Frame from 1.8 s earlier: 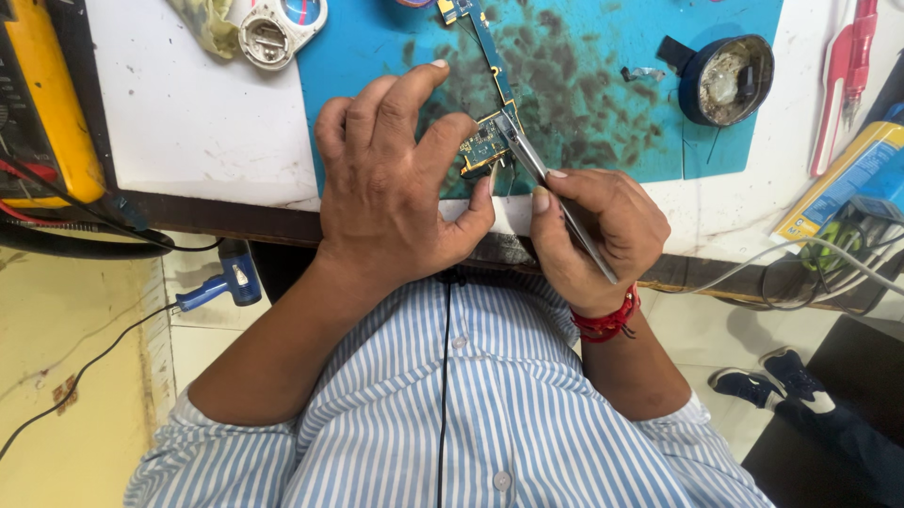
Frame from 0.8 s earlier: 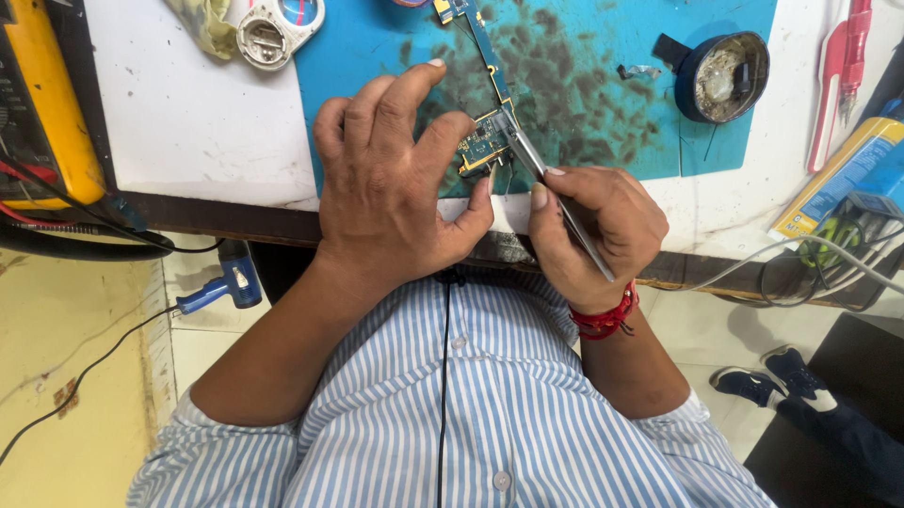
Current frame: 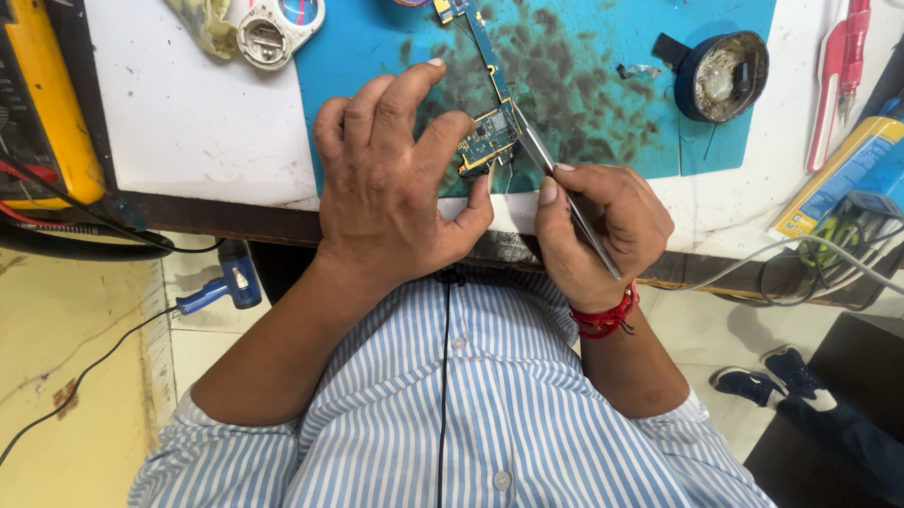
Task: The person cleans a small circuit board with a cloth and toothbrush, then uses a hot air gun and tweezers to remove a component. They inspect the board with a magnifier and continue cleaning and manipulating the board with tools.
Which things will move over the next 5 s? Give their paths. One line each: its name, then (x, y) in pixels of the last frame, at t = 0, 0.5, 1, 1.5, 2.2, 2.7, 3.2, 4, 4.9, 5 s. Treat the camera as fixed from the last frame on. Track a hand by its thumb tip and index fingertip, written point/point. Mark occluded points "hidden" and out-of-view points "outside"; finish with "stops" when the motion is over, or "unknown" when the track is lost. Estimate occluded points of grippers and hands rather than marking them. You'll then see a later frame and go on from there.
metal tweezers: (564, 192) (561, 194) (564, 189) (556, 198) (555, 198) (556, 198) (577, 177) (564, 193) stops
left hand: (476, 181)/(452, 127) (475, 181)/(453, 128) (475, 180)/(453, 128) (476, 180)/(452, 126) (475, 180)/(453, 124) (474, 180)/(452, 127) (457, 174)/(472, 106) (474, 164)/(466, 113) stops
right hand: (550, 177)/(562, 166) (548, 180)/(561, 169) (553, 178)/(564, 169) (541, 187)/(553, 176) (543, 191)/(555, 180) (544, 189)/(555, 178) (570, 176)/(580, 152) (549, 178)/(561, 171) stops

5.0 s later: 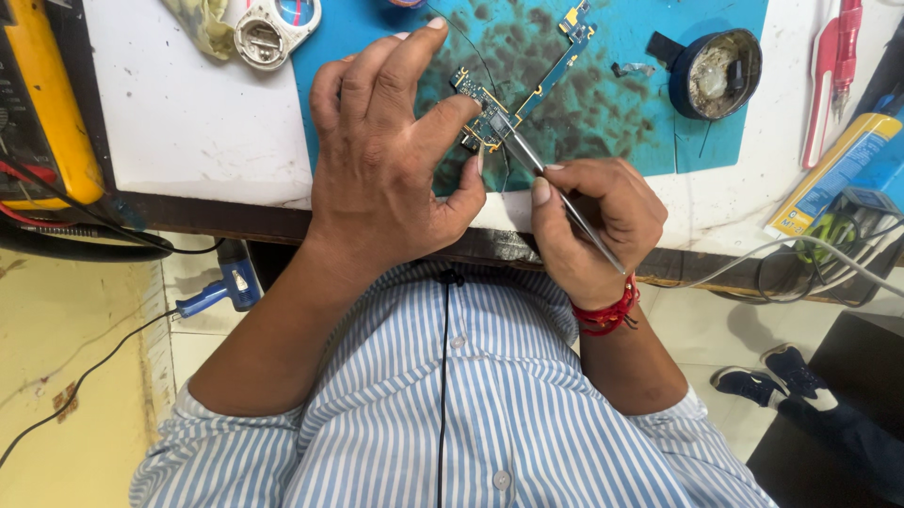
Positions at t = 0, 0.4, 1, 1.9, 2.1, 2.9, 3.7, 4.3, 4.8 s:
small L-shaped circuit board: (492, 120) (492, 119) (492, 117) (493, 87) stops
metal tweezers: (558, 192) (562, 192) (570, 201) (562, 175) (561, 174) (564, 176) (565, 165) (574, 171) (576, 171)
right hand: (545, 180)/(556, 173) (547, 182)/(559, 176) (554, 185)/(566, 179) (544, 171)/(560, 160) (540, 163)/(554, 151) (541, 166)/(553, 153) (549, 161)/(562, 146) (552, 159)/(568, 147) (556, 154)/(570, 144)

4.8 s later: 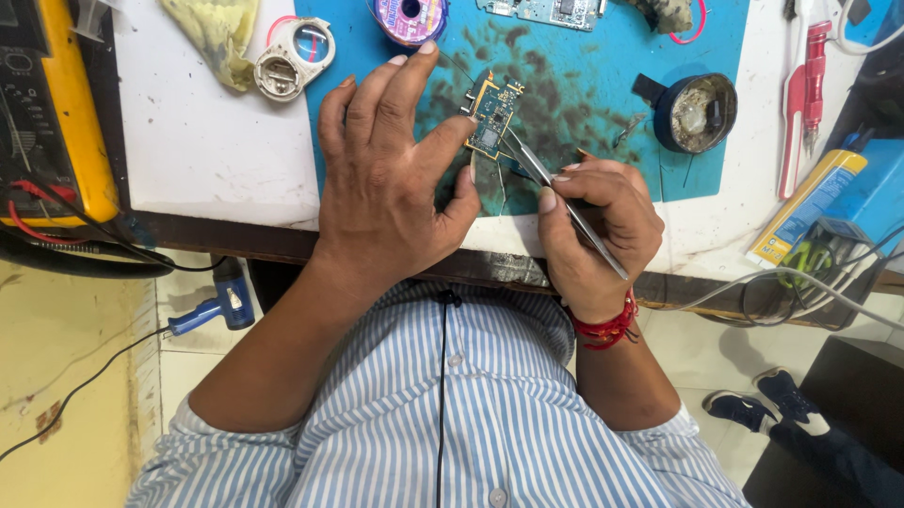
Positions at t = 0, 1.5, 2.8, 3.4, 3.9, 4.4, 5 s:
metal tweezers: (565, 203) (562, 210) (557, 200) (565, 193) (571, 226) (575, 196) (556, 191)
right hand: (547, 187)/(559, 179) (541, 198)/(551, 190) (539, 196)/(550, 185) (548, 193)/(562, 179) (560, 222)/(575, 213) (571, 200)/(583, 180) (545, 190)/(557, 175)

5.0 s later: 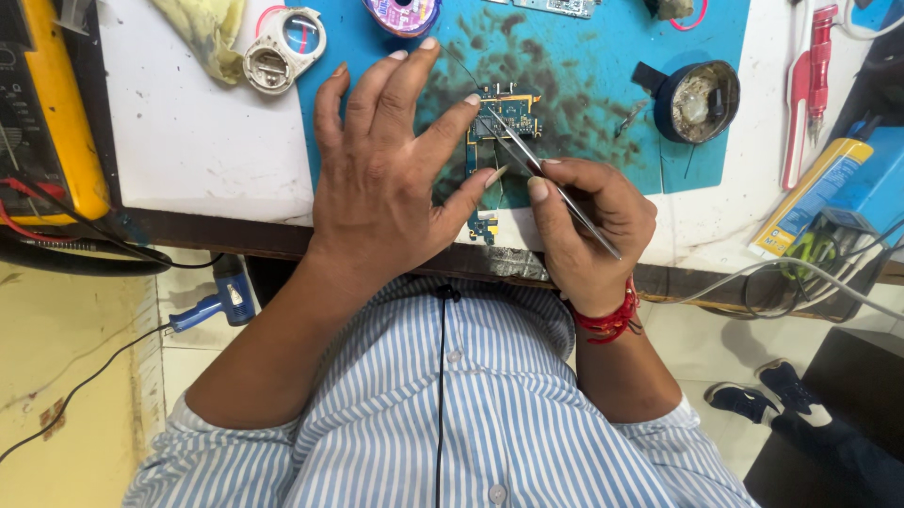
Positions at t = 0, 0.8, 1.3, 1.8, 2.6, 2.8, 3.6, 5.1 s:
metal tweezers: (554, 183) (558, 190) (557, 191) (560, 194) (602, 169) (568, 176) (541, 167) (538, 168)
white folding magnifier: (284, 51) (284, 51) (284, 51) (284, 51) (266, 38) (403, 113) (470, 139) (469, 142)
left hand: (488, 177)/(460, 107) (491, 180)/(458, 108) (492, 181)/(458, 111) (490, 179)/(458, 111) (294, 109)/(244, 47) (404, 146)/(366, 91) (481, 165)/(453, 107) (481, 168)/(454, 111)
right hand: (542, 183)/(554, 168) (542, 184)/(552, 170) (543, 183)/(553, 169) (547, 187)/(556, 174) (597, 186)/(590, 147) (550, 195)/(553, 155) (518, 203)/(521, 158) (516, 206)/(520, 161)

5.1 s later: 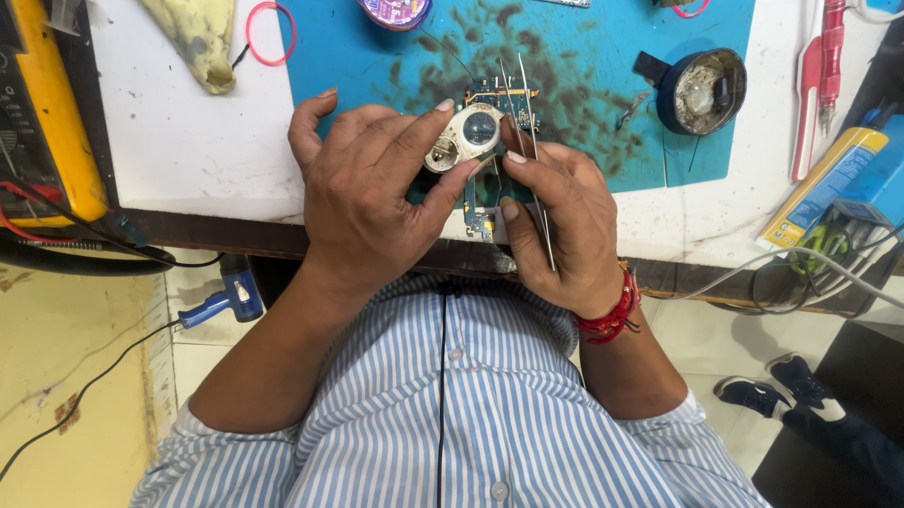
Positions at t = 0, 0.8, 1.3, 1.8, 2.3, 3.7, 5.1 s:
metal tweezers: (531, 164) (602, 215) (582, 164) (560, 161) (561, 162) (583, 194) (668, 162)
white folding magnifier: (460, 138) (347, 77) stops
left hand: (473, 165)/(444, 107) (464, 170)/(441, 136) (480, 177)/(470, 145) (473, 171)/(469, 140) (475, 172)/(469, 140) (477, 185)/(465, 175) (469, 178)/(452, 137)
right hand: (510, 203)/(512, 157) (595, 187)/(575, 168) (536, 142)/(552, 113) (516, 138)/(526, 117) (518, 139)/(525, 120) (541, 180)/(561, 166) (593, 154)/(690, 101)

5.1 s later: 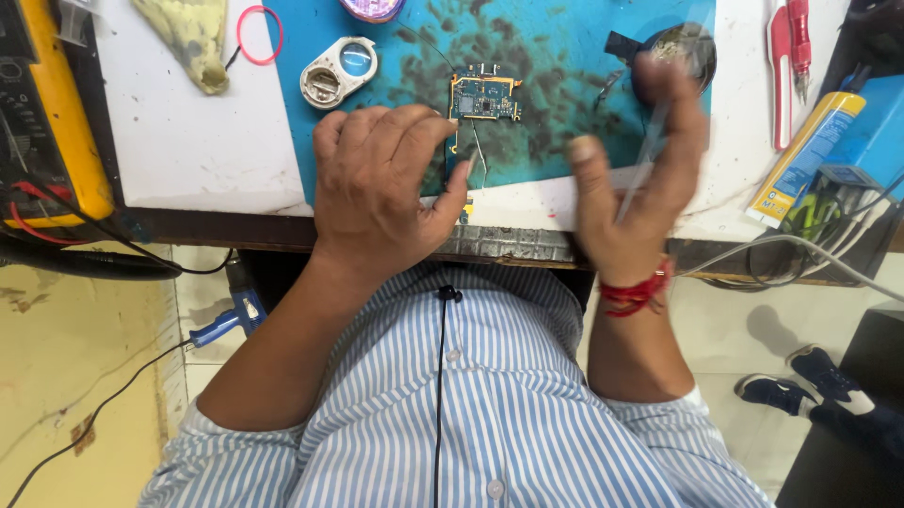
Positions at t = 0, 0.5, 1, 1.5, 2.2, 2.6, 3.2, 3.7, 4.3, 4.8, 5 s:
small L-shaped circuit board: (480, 102) (489, 105) (486, 100) (488, 108) (487, 112) (488, 109) (482, 105) (479, 131) (485, 138) stops
metal tweezers: (653, 134) (726, 86) stops
red and white toothbrush: (780, 42) (795, 45) (673, 94) (549, 144) (545, 148) (543, 144) (621, 119) (609, 139) (561, 123) (570, 119) (564, 133)
left hand: (463, 166)/(444, 124) (470, 168)/(453, 128) (466, 162)/(441, 105) (485, 142)/(452, 27) (492, 140)/(470, 24) (486, 141)/(461, 32) (518, 157)/(450, 43) (486, 180)/(469, 63) (494, 183)/(457, 56) (496, 187)/(456, 56) (493, 186)/(452, 50)
right hand: (583, 136)/(673, 77) (775, 90)/(811, 62) (813, 78)/(820, 46) (573, 169)/(550, 145) (554, 164)/(530, 140) (536, 152)/(518, 134) (622, 152)/(629, 118) (605, 137)/(614, 128) (520, 121)/(540, 114) (537, 136)/(555, 126) (539, 131)/(561, 124)

